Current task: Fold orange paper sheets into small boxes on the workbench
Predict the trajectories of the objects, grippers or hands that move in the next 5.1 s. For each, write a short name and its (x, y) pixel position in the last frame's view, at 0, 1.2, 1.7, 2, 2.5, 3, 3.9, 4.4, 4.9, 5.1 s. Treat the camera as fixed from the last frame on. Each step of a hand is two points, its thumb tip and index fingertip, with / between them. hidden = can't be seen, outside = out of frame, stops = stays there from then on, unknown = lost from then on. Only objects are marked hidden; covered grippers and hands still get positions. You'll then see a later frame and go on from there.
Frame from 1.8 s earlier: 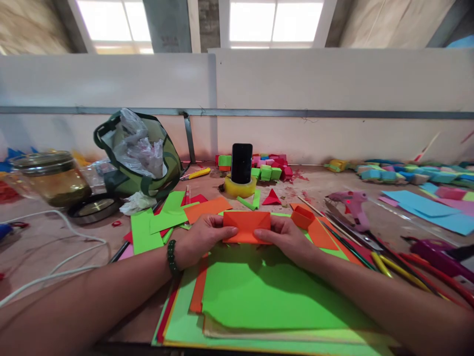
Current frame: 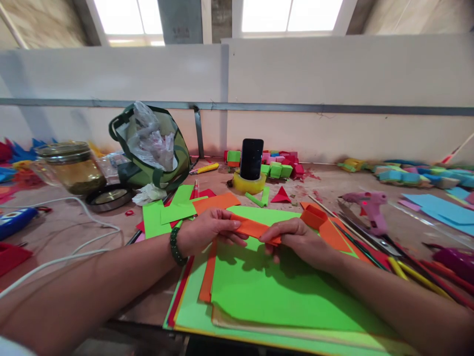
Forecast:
folded orange paper: (253, 229) (268, 243) (269, 242) (269, 244) (269, 248) (264, 254) (268, 254) (268, 251) (263, 247) (262, 247)
left hand: (248, 225)/(246, 226) (262, 240)/(260, 250) (262, 241)/(259, 256) (262, 244)/(258, 257) (256, 247)/(255, 257) (250, 257)/(251, 271) (254, 249)/(251, 264) (267, 255)/(255, 267) (263, 245)/(253, 256) (265, 250)/(253, 258)
right hand: (274, 244)/(260, 243) (261, 237)/(260, 250) (261, 241)/(262, 251) (260, 245)/(263, 253) (262, 247)/(265, 259) (259, 262)/(269, 270) (258, 263)/(264, 268) (256, 263)/(263, 268) (259, 246)/(265, 263) (260, 251)/(269, 264)

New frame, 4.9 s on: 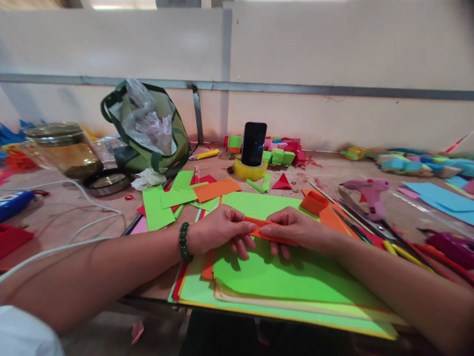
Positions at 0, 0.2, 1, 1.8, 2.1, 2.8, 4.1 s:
folded orange paper: (264, 229) (263, 230) (264, 207) (264, 206) (262, 206) (260, 207) (252, 190)
left hand: (265, 228)/(255, 239) (267, 232)/(255, 240) (262, 213)/(252, 223) (264, 216)/(252, 224) (263, 215)/(249, 222) (257, 214)/(245, 220) (250, 205)/(239, 209)
right hand: (261, 229)/(266, 245) (262, 233)/(270, 246) (271, 216)/(264, 217) (275, 209)/(268, 213) (281, 199)/(277, 207) (275, 203)/(279, 217) unknown

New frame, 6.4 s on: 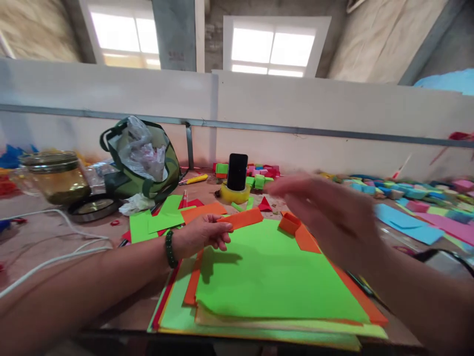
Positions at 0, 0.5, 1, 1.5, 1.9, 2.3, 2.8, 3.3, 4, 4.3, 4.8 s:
folded orange paper: (241, 219) (246, 227) (243, 231) (242, 235) (241, 234) (241, 232) (244, 237) (243, 230) (247, 230) (248, 232) (257, 212)
left hand: (236, 227)/(229, 232) (247, 231)/(237, 234) (246, 231)/(238, 237) (246, 243)/(238, 242) (248, 244)/(239, 248) (247, 240)/(240, 247) (252, 237)/(244, 247) (247, 230)/(242, 240) (249, 229)/(239, 238) (246, 230)/(237, 236) (235, 207)/(240, 224)
right hand: (296, 305)/(282, 281) (247, 223)/(253, 228) (244, 226)/(249, 230) (241, 232)/(243, 233) (240, 231)/(241, 230) (241, 229)/(245, 223) (242, 227)/(246, 236) (249, 214)/(253, 226) (250, 218)/(256, 228) (252, 219)/(258, 229) (263, 204)/(266, 213)

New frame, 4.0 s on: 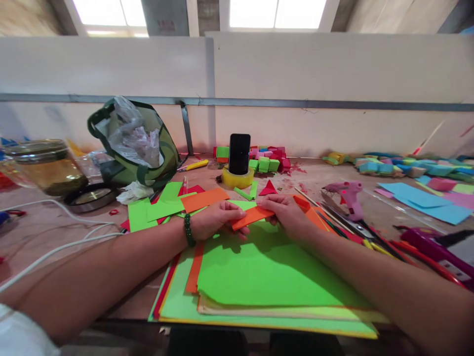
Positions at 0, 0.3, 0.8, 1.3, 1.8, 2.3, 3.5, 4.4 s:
folded orange paper: (252, 216) (253, 217) (262, 196) (246, 207) (252, 225) (252, 235) (255, 233) (261, 244)
left hand: (254, 214)/(243, 224) (251, 215)/(241, 222) (238, 191)/(244, 209) (248, 206)/(240, 212) (252, 212)/(236, 224) (246, 231)/(251, 235) (237, 235)/(242, 238) (244, 243)/(251, 243)
right hand: (255, 202)/(262, 213) (257, 203)/(264, 214) (270, 187)/(273, 197) (250, 208)/(252, 206) (246, 215)/(252, 220) (254, 228)/(253, 229) (267, 226)/(266, 220) (260, 240)/(263, 216)

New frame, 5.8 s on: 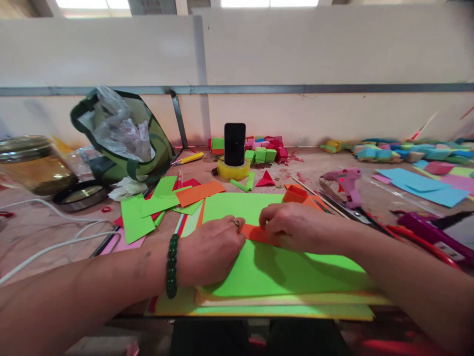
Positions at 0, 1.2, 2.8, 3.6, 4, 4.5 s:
folded orange paper: (256, 233) (255, 226) (242, 195) (239, 206) (238, 208) (240, 205)
left hand: (237, 246)/(237, 248) (244, 230)/(241, 226) (230, 182)/(234, 196) (236, 206)/(232, 200) (236, 210)/(242, 189) (232, 201)/(233, 179)
right hand: (276, 235)/(275, 249) (252, 235)/(247, 220) (249, 211)/(248, 187) (255, 202)/(254, 195) (251, 208)/(245, 199) (262, 210)/(249, 214)

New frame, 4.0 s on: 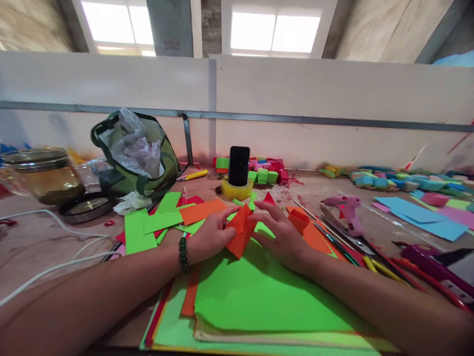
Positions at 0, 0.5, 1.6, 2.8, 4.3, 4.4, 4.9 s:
folded orange paper: (241, 230) (244, 227) (249, 215) (246, 228) (248, 230) (248, 230) (242, 238)
left hand: (240, 233)/(245, 210) (236, 223)/(237, 200) (245, 219)/(243, 218) (240, 237)/(239, 204) (238, 240)/(245, 222) (236, 239)/(246, 228) (239, 243)/(245, 239)
right hand: (254, 231)/(249, 222) (266, 235)/(252, 238) (259, 221)/(263, 225) (260, 236)/(252, 212) (278, 225)/(258, 211) (274, 225)/(252, 211) (268, 232)/(253, 226)

